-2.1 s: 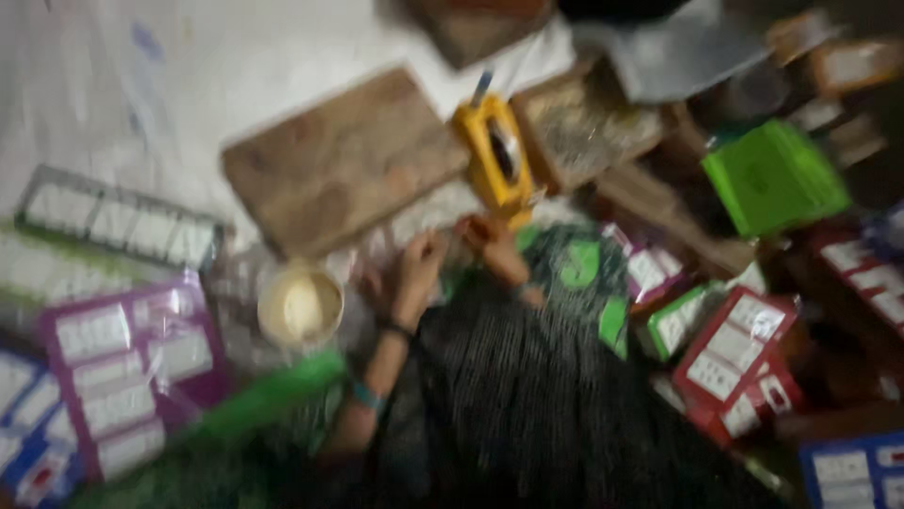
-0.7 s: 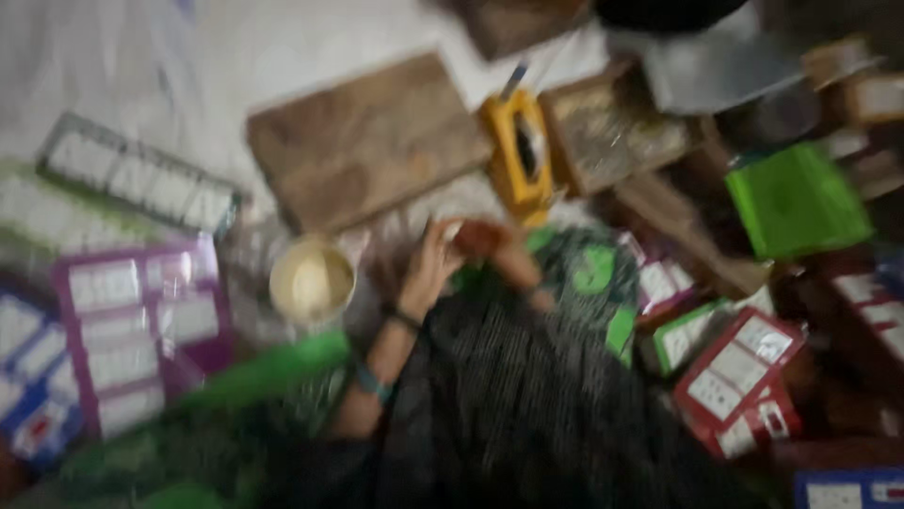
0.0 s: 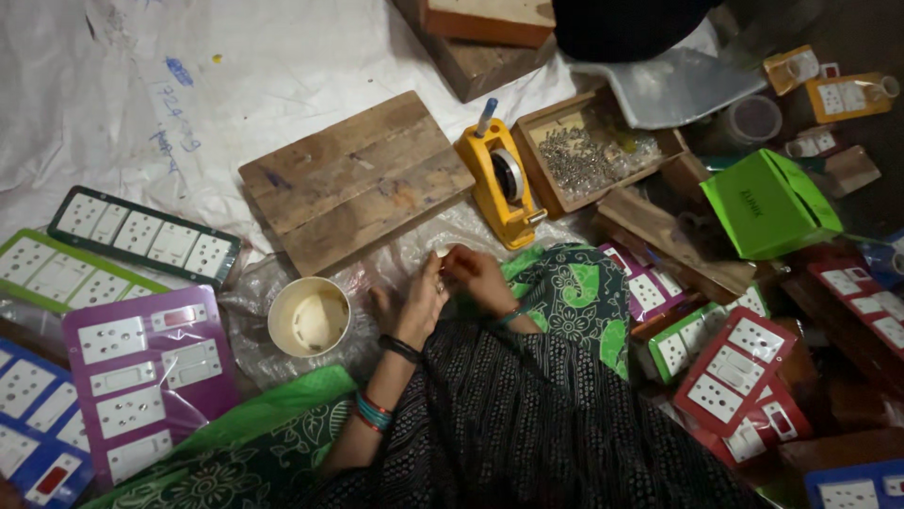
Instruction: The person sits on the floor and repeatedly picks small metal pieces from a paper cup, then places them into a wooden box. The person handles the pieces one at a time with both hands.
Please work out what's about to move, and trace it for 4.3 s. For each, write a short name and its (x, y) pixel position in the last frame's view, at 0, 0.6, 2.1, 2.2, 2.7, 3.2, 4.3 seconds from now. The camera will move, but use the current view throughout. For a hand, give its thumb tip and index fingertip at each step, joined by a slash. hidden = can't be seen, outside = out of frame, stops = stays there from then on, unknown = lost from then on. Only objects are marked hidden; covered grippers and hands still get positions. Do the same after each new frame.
left hand: (435, 255)/(451, 255) (457, 259)/(460, 269) (448, 259)/(446, 265) (448, 260)/(446, 265) (446, 257)/(444, 265) (452, 252)/(456, 264) (445, 243)/(454, 247)
right hand: (449, 269)/(448, 269) (457, 249)/(454, 256) (460, 266)/(454, 256) (458, 271)/(451, 258) (459, 267)/(456, 253) (456, 260)/(457, 258) (452, 260)/(449, 257)

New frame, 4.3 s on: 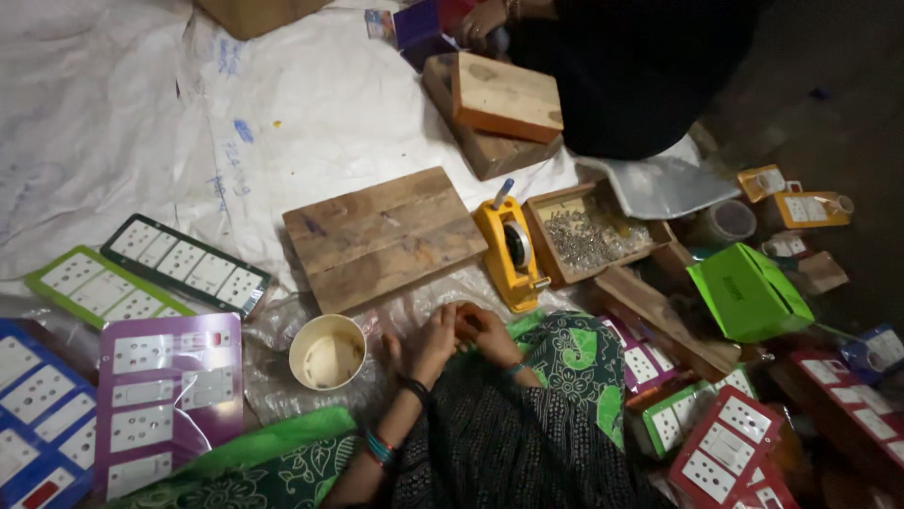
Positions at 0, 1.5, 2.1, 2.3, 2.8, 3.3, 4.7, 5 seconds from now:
left hand: (452, 306)/(459, 311) (458, 312)/(456, 314) (461, 314)/(460, 319) (463, 314)/(463, 321) (466, 322)/(463, 323) (465, 322)/(468, 329) (452, 321)/(452, 327) (454, 322)/(452, 334)

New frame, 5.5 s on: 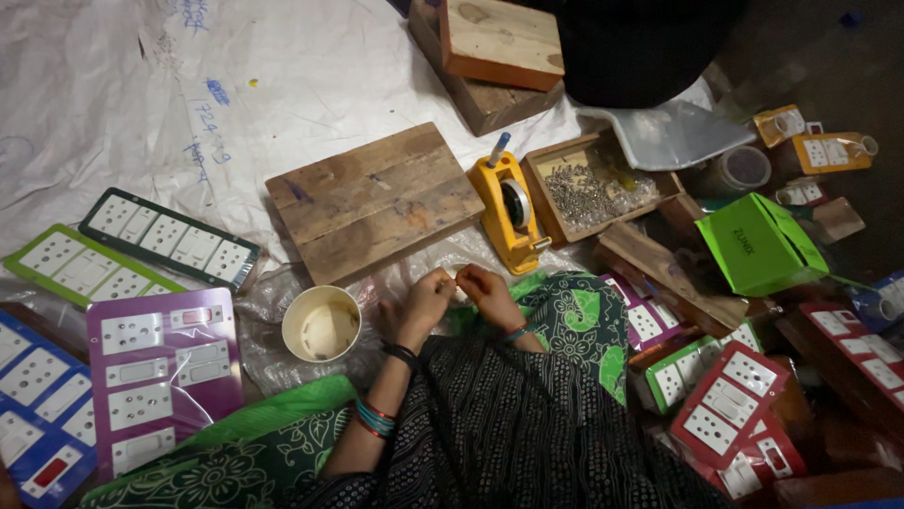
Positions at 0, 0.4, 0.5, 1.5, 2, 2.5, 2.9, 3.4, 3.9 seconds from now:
right hand: (459, 283)/(458, 284) (458, 287)/(458, 291) (457, 286)/(456, 288) (454, 298)/(447, 287) (460, 289)/(455, 278) (481, 289)/(474, 277) (466, 297)/(458, 279) (461, 289)/(456, 277) (450, 285)/(447, 280)

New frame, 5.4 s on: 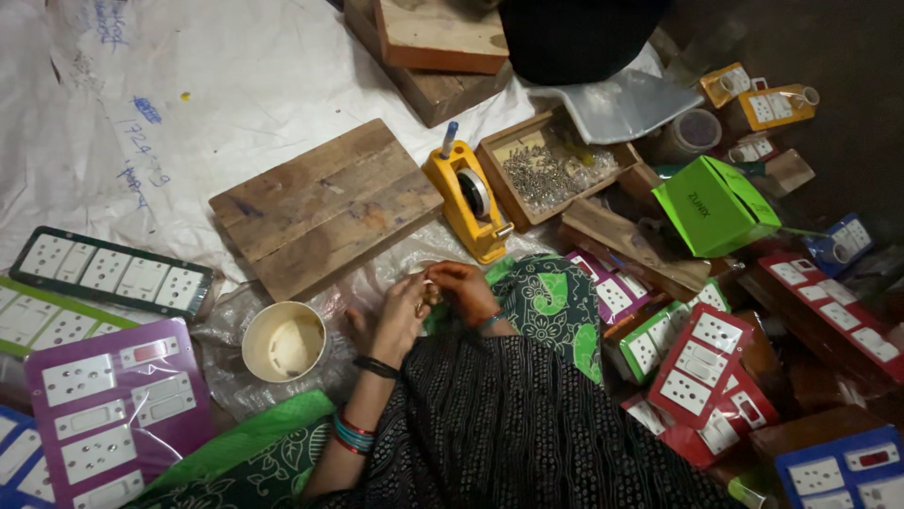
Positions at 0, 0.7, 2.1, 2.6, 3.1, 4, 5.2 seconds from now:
left hand: (419, 277)/(430, 279) (425, 279)/(427, 285) (425, 281)/(423, 285) (428, 279)/(425, 283) (425, 270)/(429, 278) (429, 271)/(440, 262) (423, 271)/(422, 273)

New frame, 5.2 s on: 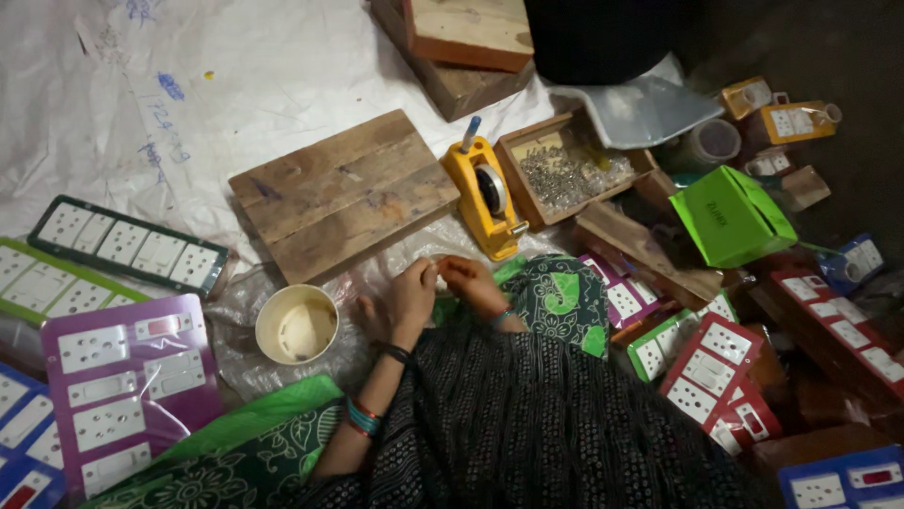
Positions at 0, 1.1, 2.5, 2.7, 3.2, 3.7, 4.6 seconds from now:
left hand: (433, 264)/(432, 267) (448, 258)/(449, 261) (419, 260)/(426, 259) (423, 272)/(419, 252) (433, 269)/(437, 262) (435, 272)/(435, 267) (453, 258)/(457, 253)
right hand: (439, 269)/(435, 268) (458, 272)/(452, 263) (465, 251)/(456, 254) (442, 268)/(439, 265) (434, 267)/(433, 266) (433, 263)/(434, 268) (471, 269)/(463, 262)

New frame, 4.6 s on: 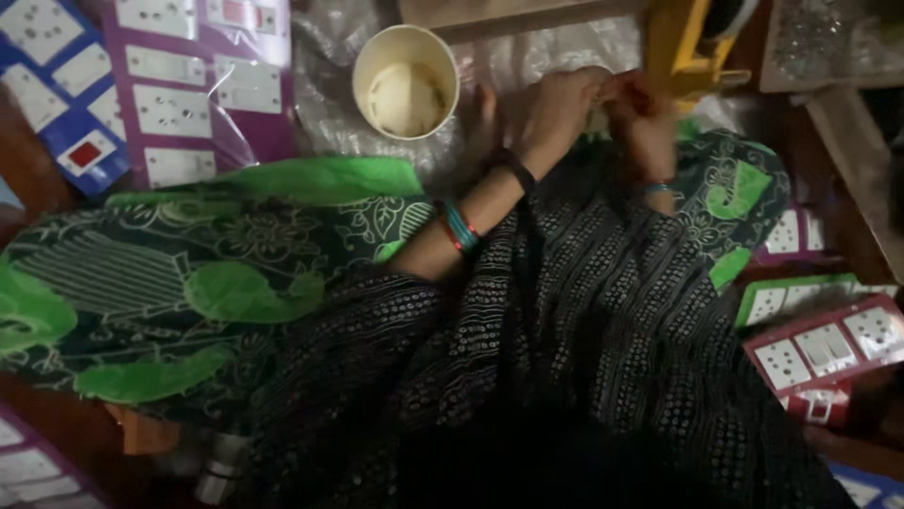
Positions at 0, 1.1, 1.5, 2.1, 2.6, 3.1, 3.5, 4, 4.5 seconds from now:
left hand: (598, 84)/(606, 79) (617, 71)/(609, 86) (628, 99)/(621, 102) (617, 105)/(614, 105) (592, 472)/(629, 479) (586, 274)/(605, 238) (564, 216)/(581, 187) (527, 157)/(540, 146) (525, 154)/(531, 142)
right hand: (611, 108)/(606, 94) (667, 74)/(663, 70) outside outside/(863, 51) (854, 42)/(850, 43) outside outside outside outside

